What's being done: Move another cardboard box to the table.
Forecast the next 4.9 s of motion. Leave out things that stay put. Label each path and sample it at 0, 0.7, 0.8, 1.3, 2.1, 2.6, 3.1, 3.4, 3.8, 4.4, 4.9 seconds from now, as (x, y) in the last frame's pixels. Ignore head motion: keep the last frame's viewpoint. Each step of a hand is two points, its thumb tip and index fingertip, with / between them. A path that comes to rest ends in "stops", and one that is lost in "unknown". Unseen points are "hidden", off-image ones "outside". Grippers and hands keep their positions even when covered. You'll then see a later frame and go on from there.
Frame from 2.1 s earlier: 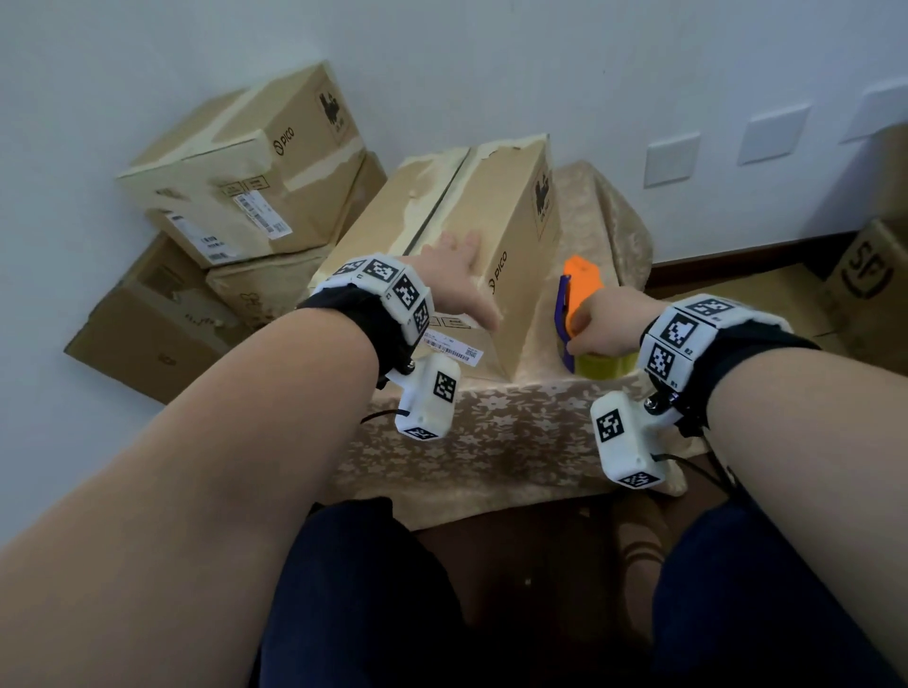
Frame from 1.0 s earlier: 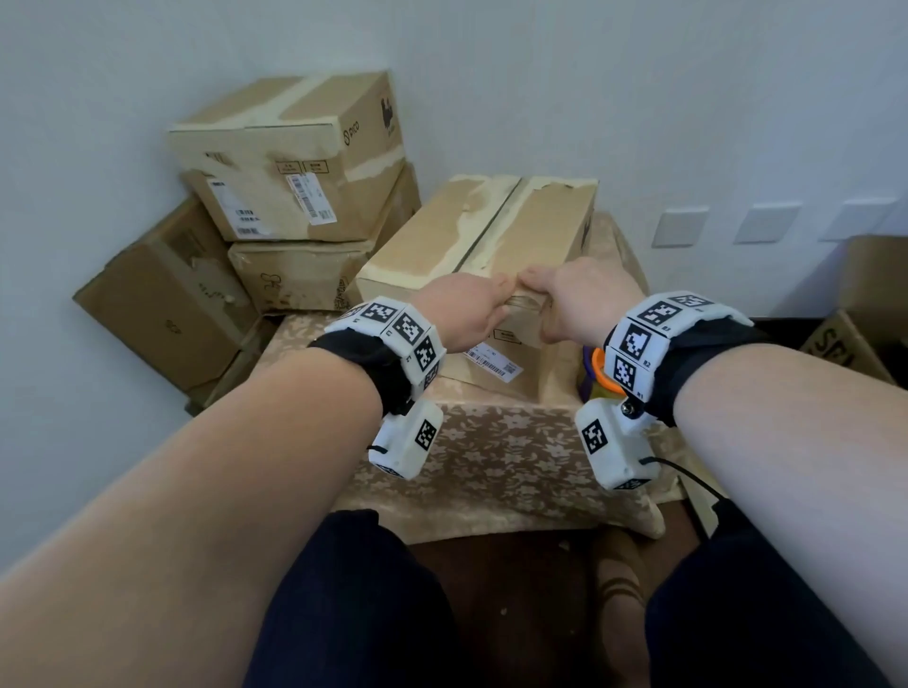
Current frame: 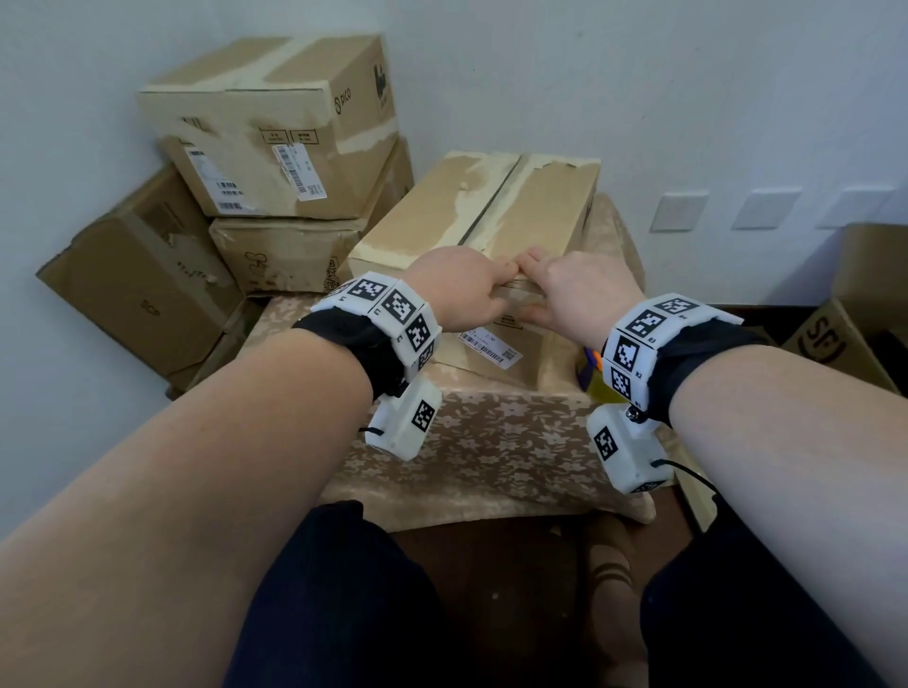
brown PICO cardboard box: (485, 248) (483, 250) (482, 250) (476, 259) (460, 256) (460, 262) (458, 260) (457, 259) (451, 258) (451, 257) (450, 272)
left hand: (501, 296)/(510, 272) (436, 278)/(448, 270) (435, 277)/(444, 273) (464, 297)/(462, 297) (349, 319)/(381, 257) (362, 332)/(382, 252) (371, 327)/(382, 253) (377, 317)/(383, 253) (374, 308)/(392, 250) (363, 297)/(394, 266) (410, 263)/(417, 239)
right hand: (512, 304)/(524, 270) (517, 284)/(520, 259) (518, 283)/(518, 260) (530, 291)/(528, 280) (392, 311)/(407, 289) (373, 288)/(410, 285) (368, 290)/(410, 284) (369, 285)/(410, 283) (368, 287)/(404, 278) (368, 310)/(409, 289) (436, 270)/(446, 250)

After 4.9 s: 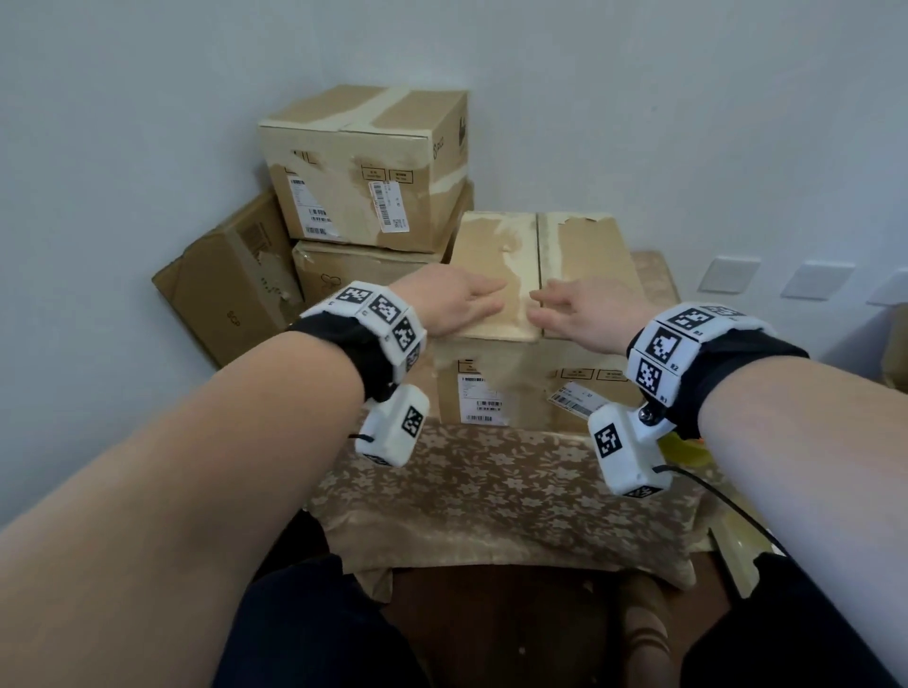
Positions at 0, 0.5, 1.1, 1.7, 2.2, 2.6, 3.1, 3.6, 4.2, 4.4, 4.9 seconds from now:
left hand: (504, 303)/(506, 280) (528, 343)/(520, 292) (526, 352)/(523, 293) (528, 347)/(523, 291) (469, 366)/(490, 294) (422, 349)/(459, 286) (560, 340)/(550, 285) (571, 370)/(551, 298) (605, 361)/(552, 303) (623, 360)/(551, 311) (636, 355)/(561, 310)
right hand: (526, 312)/(529, 293) (529, 339)/(523, 302) (528, 353)/(520, 299) (526, 360)/(523, 295) (526, 360)/(522, 295) (515, 354)/(510, 302) (586, 310)/(572, 293) (590, 304)/(567, 299) (594, 297)/(565, 299) (595, 297)/(568, 295) (604, 293)/(573, 292)

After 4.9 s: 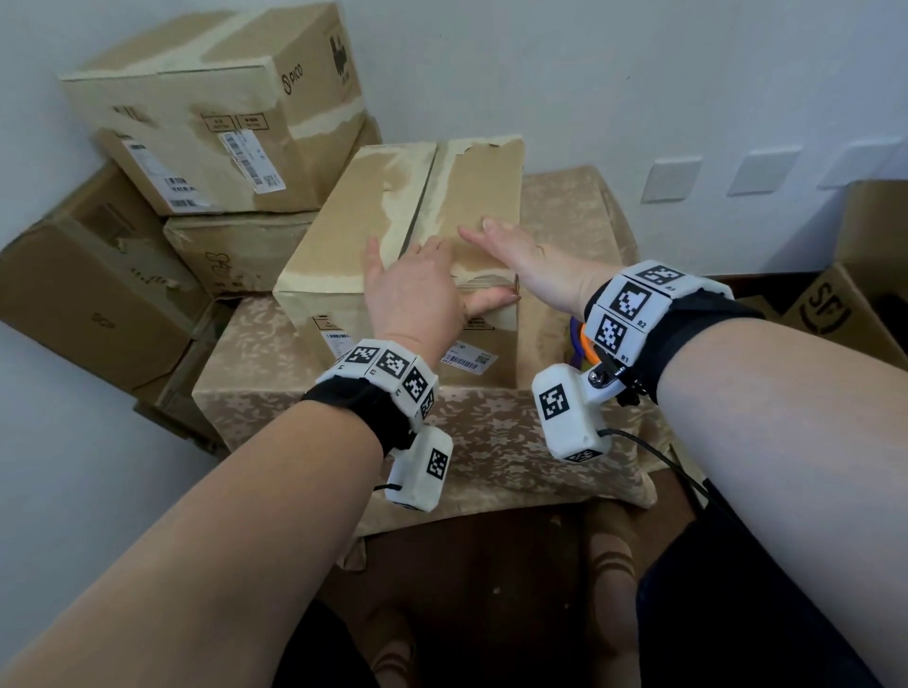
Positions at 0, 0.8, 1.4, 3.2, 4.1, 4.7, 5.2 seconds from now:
brown PICO cardboard box: (418, 252) (412, 251) (411, 262) (418, 266) (421, 252) (466, 287) (455, 303)
orange and blue tape dispenser: (583, 345) (583, 345) (583, 345) (583, 345) (610, 310) (723, 183) (483, 215)
left hand: (524, 294)/(454, 253) (441, 293)/(415, 226) (411, 312)/(419, 242) (361, 255)/(353, 268) (525, 292)/(479, 225) (475, 359)/(498, 265) (352, 334)/(374, 270)
right hand: (485, 226)/(462, 230) (434, 288)/(463, 230) (465, 300)/(452, 239) (560, 299)/(554, 268) (605, 325)/(608, 310) (697, 218)/(682, 205) (541, 231)/(529, 207)

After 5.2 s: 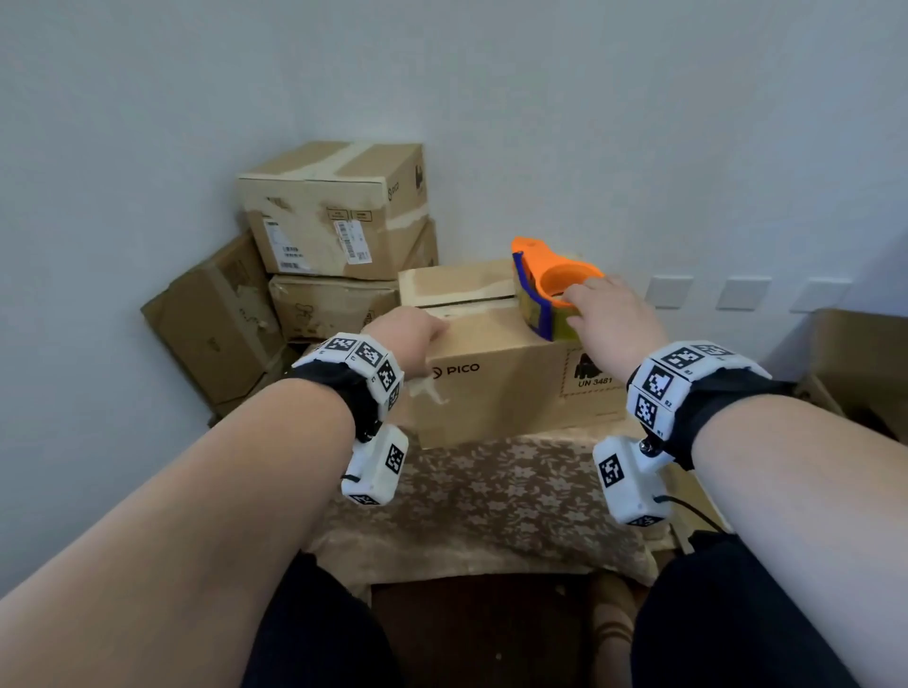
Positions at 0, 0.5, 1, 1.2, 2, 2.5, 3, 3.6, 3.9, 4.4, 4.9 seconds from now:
brown PICO cardboard box: (504, 355) (508, 354) (542, 342) (544, 351) (531, 361) (554, 343) (534, 344) stops
orange and blue tape dispenser: (553, 288) (596, 277) (596, 277) (596, 277) (596, 277) (596, 277) (596, 277) (535, 270) (612, 223) (685, 197) (824, 183)
left hand: (426, 369)/(444, 326) (440, 381)/(419, 313) (449, 334)/(461, 278) (467, 319)/(459, 286) (486, 316)/(459, 299) (479, 298)/(491, 281) (485, 322)/(491, 284) (493, 302)/(485, 299) (519, 249)/(538, 256) (545, 215)/(585, 237) (584, 238)/(613, 257)
right hand: (572, 310)/(563, 294) (590, 287)/(618, 278) (656, 281)/(670, 327) (649, 304)/(655, 357) (635, 302)/(672, 288) (645, 304)/(653, 317) (620, 312)/(633, 331) (613, 328)/(612, 330) (627, 269)/(607, 284) (649, 217)/(612, 232) (753, 158)/(689, 185)

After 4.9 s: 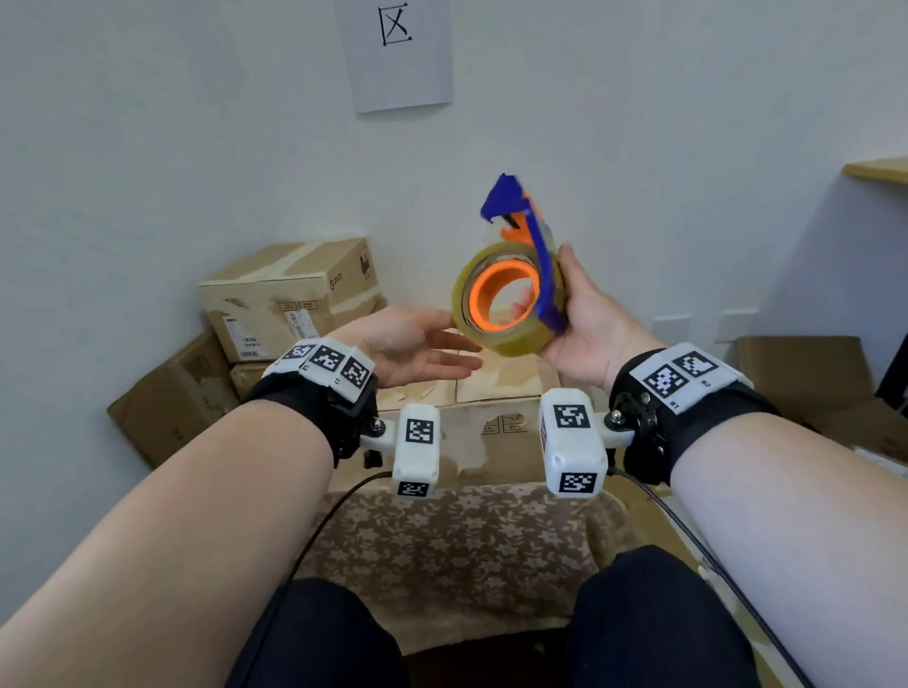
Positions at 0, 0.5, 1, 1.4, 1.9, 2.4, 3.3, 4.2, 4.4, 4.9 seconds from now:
orange and blue tape dispenser: (511, 281) (547, 332) (540, 337) (543, 350) (497, 365) (482, 379) (469, 388) (499, 355) stops
left hand: (456, 312)/(478, 324) (469, 294)/(482, 305) (451, 325)/(458, 319) (356, 337)/(356, 343) (357, 381)/(354, 394) (354, 405)/(358, 426) (359, 417)/(359, 437) (361, 422)/(365, 436) (363, 427)/(368, 439) (373, 434)/(371, 443)
right hand: (558, 245)/(516, 268) (554, 279)/(540, 320) (541, 289)/(531, 323) (531, 305)/(538, 325) (471, 325)/(500, 346) (454, 348)/(487, 357) (478, 349)/(473, 356) (432, 403)/(391, 395) (433, 398)/(387, 397) (437, 418)/(387, 402)

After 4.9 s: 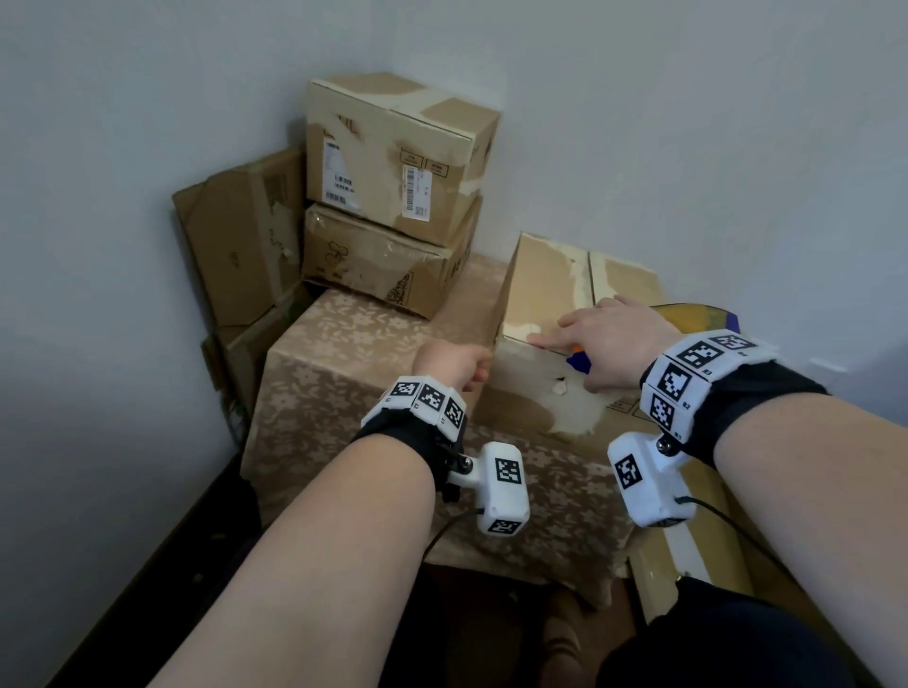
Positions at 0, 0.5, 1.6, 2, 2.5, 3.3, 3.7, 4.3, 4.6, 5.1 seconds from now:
brown PICO cardboard box: (570, 348) (570, 348) (569, 343) (566, 344) (550, 332) (548, 335) (544, 328) (548, 325) stops
orange and blue tape dispenser: (681, 329) (681, 329) (681, 329) (675, 313) (603, 327) (629, 326) (673, 350) (669, 353) (676, 353) (730, 372)
left hand: (489, 356)/(489, 367) (489, 369)/(488, 387) (517, 368)/(501, 311) (504, 339)/(520, 312) (514, 332)/(527, 317) (518, 331)/(521, 314) (515, 331)/(523, 303) (568, 374)/(579, 319) (577, 373)/(580, 331) (571, 368)/(583, 314)
right hand: (582, 371)/(522, 327) (571, 381)/(522, 328) (566, 375)/(516, 330) (556, 324)/(545, 321) (630, 274)/(622, 260) (650, 285)/(646, 306) (685, 312)/(695, 339) (680, 315)/(684, 340) (706, 314)/(681, 339) (750, 337)/(775, 362)

